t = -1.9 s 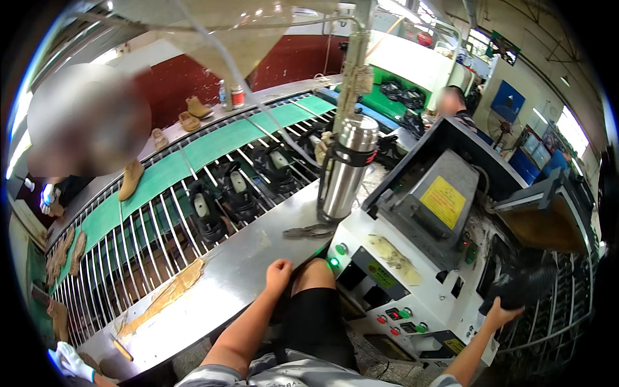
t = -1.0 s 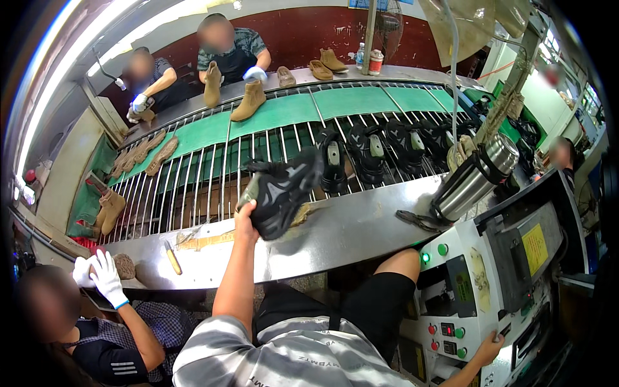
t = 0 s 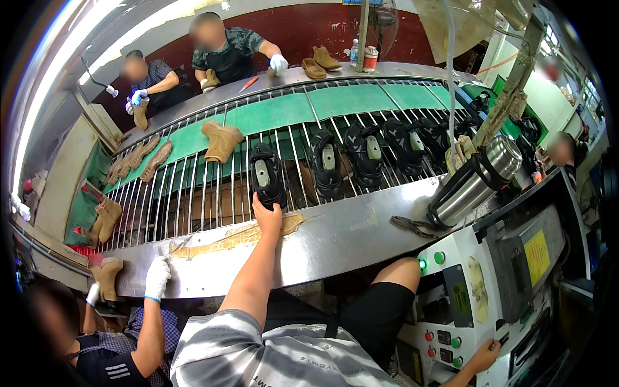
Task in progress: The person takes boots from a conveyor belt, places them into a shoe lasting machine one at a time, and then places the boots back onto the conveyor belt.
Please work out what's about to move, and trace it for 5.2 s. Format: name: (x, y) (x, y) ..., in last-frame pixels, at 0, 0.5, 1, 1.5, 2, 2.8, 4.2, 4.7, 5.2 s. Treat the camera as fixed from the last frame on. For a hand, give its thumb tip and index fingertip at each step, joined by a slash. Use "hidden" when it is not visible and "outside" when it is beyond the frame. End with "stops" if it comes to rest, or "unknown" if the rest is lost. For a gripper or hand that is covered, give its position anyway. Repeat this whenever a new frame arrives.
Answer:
black sneaker: (266, 175) (267, 176) (269, 175) (273, 175) (287, 172) stops
black sneaker: hidden (525, 258) (525, 258) (525, 258) (547, 230) (466, 253) (200, 167) (206, 169) (207, 172)
tan boot: (221, 141) (221, 141) (221, 141) (221, 141) (221, 141) (221, 141) (221, 141) (221, 138) (269, 117)
left hand: (273, 204)/(255, 192) (274, 206)/(260, 195) (272, 207)/(261, 196) (273, 207)/(263, 197) (294, 243)/(291, 233) (357, 284)/(360, 247) (238, 211)/(215, 196) (235, 214)/(222, 201) (240, 216)/(220, 199)
right hand: (493, 340)/(493, 342) (492, 339)/(492, 340) (491, 341)/(492, 340) (490, 342)/(493, 341) (535, 236)/(549, 250) (468, 288)/(469, 260) (239, 117)/(249, 118) (232, 128)/(236, 128) (300, 105)/(303, 103)

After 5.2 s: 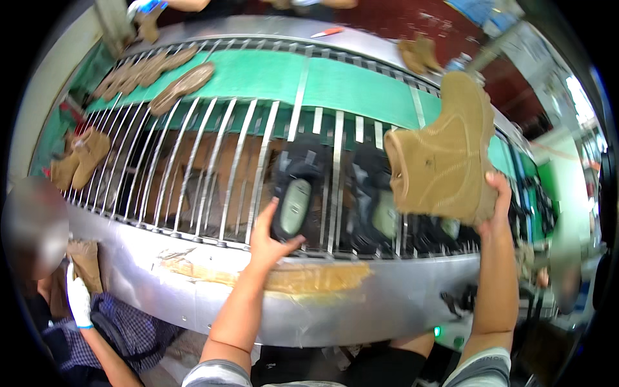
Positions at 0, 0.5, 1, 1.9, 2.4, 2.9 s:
black sneaker: (297, 189) (378, 259) stops
tan boot: (450, 160) outside outside outside stops
left hand: (299, 238)/(274, 201) (370, 280)/(371, 274) (395, 289)/(395, 287) stops
right hand: (489, 174)/(471, 151) outside outside outside stops

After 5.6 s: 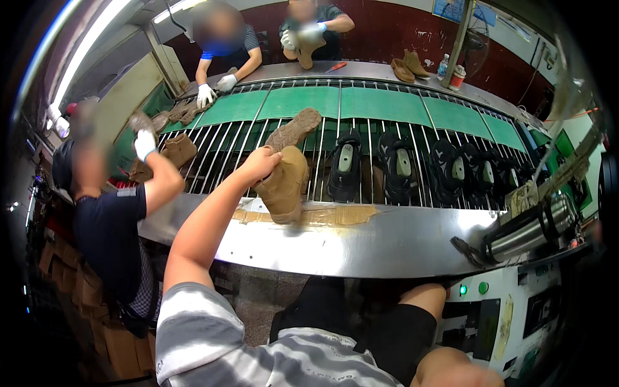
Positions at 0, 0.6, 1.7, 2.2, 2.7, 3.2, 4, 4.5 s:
tan boot: (283, 184) (406, 324) (546, 318) (547, 306) (551, 306) (552, 306) hidden hidden
left hand: (277, 156)/(272, 163) (379, 322)/(388, 316) (394, 272)/(390, 273) (391, 266)/(386, 268) (416, 273)/(418, 269) (462, 280)/(462, 281) (422, 254)/(420, 254) (388, 231)/(389, 233)

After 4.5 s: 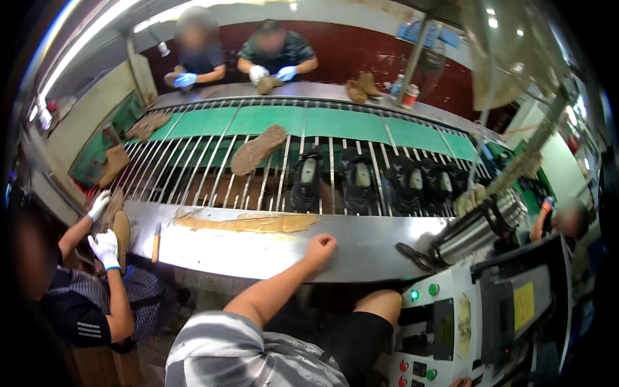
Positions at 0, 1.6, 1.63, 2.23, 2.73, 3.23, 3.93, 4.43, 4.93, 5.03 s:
tan boot: hidden outside outside outside outside outside (515, 386) outside (298, 207) (280, 187)
tan boot: (258, 150) (277, 241) (278, 244) (261, 239) (265, 253) (337, 251) (351, 244) stops
left hand: (333, 240)/(333, 241) (271, 223)/(283, 207) (279, 222)/(290, 207) (300, 270)/(291, 269) (274, 234)/(250, 211) (348, 240)/(342, 214) (341, 243)/(335, 225) (377, 310)/(386, 283) (272, 217)/(283, 207) (268, 196)/(269, 187)
right hand: (460, 379)/(467, 377) (459, 383)/(465, 380) (459, 382)/(466, 380) (460, 381)/(466, 378) (458, 380)/(465, 377) (457, 383)/(462, 379) outside outside (402, 285)/(412, 272) (380, 276)/(397, 261)

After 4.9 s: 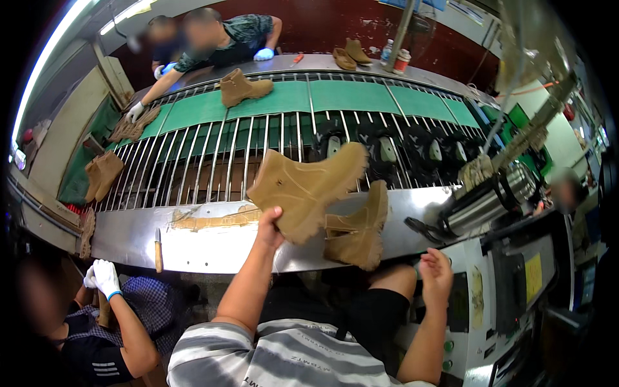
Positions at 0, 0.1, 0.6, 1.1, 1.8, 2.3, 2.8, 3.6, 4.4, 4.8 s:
tan boot: (305, 192) (281, 170) (291, 155) (307, 154) stops
tan boot: (360, 230) (360, 230) (356, 239) (355, 244) (454, 348) (521, 374) (517, 356) (514, 361) hidden hidden
left hand: (279, 207)/(289, 193) (271, 184)/(270, 172) (296, 184)/(284, 174) (318, 228)/(331, 234) (423, 337)/(430, 333) (408, 326)/(407, 327) (409, 325)/(408, 327) (424, 371)/(421, 369) (325, 246)/(326, 247) (321, 250)/(322, 252)
right hand: (420, 265)/(428, 250) (395, 255)/(410, 237) (364, 258)/(386, 244) (360, 262)/(367, 250) (439, 382)/(461, 364) (523, 382)/(526, 383) (521, 357)/(526, 366) outside (514, 263)/(536, 260) (524, 265)/(538, 265)

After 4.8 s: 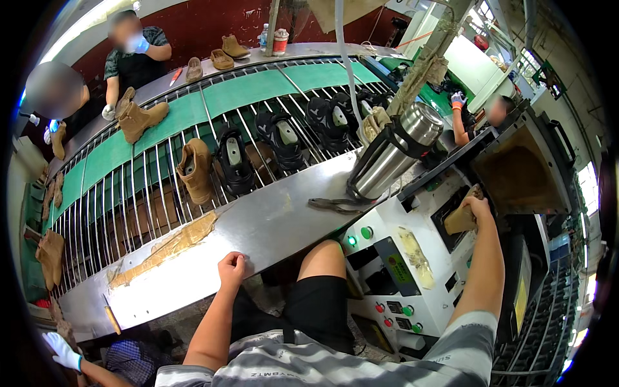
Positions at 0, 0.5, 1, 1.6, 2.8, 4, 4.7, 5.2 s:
tan boot: (464, 213) (479, 246) (197, 233) (174, 185) (182, 178) stops
tan boot: (140, 119) (140, 119) (140, 119) (140, 119) (131, 178) (456, 233) (461, 214) (467, 215)
left hand: (239, 256)/(241, 258) (255, 254)/(257, 252) (171, 263)/(186, 240) (177, 204)/(162, 191) (122, 154)/(122, 160) (264, 230)/(262, 235) (259, 231)/(254, 238) (322, 229)/(323, 226)
right hand: (464, 204)/(481, 199) (460, 251)/(472, 252) (293, 293)/(287, 269) (241, 261)/(243, 255) (236, 253)/(243, 255) (468, 236)/(483, 225) (465, 203)/(477, 209) (459, 296)/(468, 292)

